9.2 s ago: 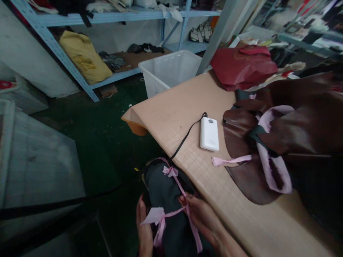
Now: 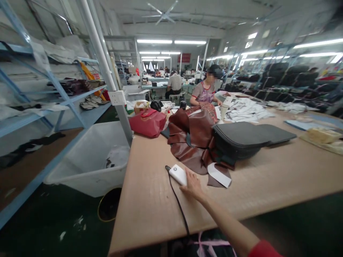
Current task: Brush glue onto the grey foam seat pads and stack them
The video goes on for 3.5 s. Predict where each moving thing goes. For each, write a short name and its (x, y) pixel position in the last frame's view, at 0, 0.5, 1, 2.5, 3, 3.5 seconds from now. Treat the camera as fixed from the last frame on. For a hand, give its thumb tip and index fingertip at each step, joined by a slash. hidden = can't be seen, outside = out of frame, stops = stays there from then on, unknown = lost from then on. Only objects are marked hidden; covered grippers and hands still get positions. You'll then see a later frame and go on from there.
white power bank: (179, 175) (210, 188) (278, 235) hidden hidden hidden
long pink fabric strip: hidden hidden outside (171, 140) (164, 144) (168, 146)
right hand: (183, 187)/(186, 169) (214, 199)/(221, 184) (211, 190)/(204, 139) (203, 136)/(203, 138) (203, 146)/(204, 147) unknown

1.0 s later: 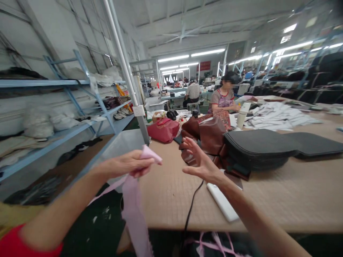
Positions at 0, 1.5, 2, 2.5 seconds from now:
long pink fabric strip: (134, 200) (180, 145) (174, 148) (179, 151)
left hand: (157, 163)/(162, 170) (134, 150)/(136, 152) (127, 143)/(128, 140) (132, 156)/(132, 152)
right hand: (184, 171)/(186, 140) (212, 142)/(212, 144) (215, 153)/(215, 154) unknown

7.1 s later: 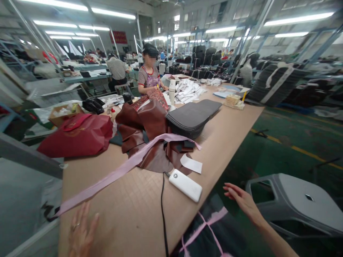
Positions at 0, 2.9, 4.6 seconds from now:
right hand: (228, 188)/(225, 184) outside/(182, 224) (214, 135)/(214, 134)

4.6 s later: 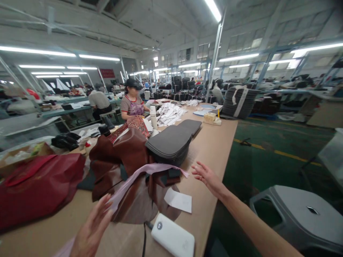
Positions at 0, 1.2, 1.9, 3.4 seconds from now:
stack of grey-backed brown leather pads: (169, 140) (171, 141) (191, 150) (213, 157)
left hand: (108, 215)/(106, 200) (164, 149)/(162, 149) (177, 156)/(173, 152) (193, 167)/(184, 158)
right hand: (195, 167)/(196, 163) (185, 133)/(187, 133) (213, 148)/(215, 145) (237, 165)/(235, 158)

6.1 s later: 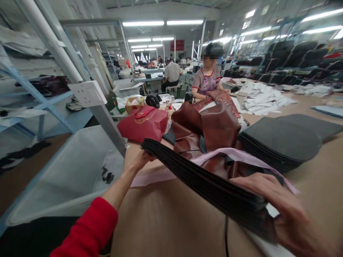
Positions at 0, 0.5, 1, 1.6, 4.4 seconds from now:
stack of grey-backed brown leather pads: (206, 186) (163, 176) (161, 178) (159, 187) (160, 190)
right hand: (246, 201)/(234, 187) (182, 197)/(173, 189) (170, 201)/(163, 197) (172, 201)/(175, 182) (196, 207)/(194, 202)

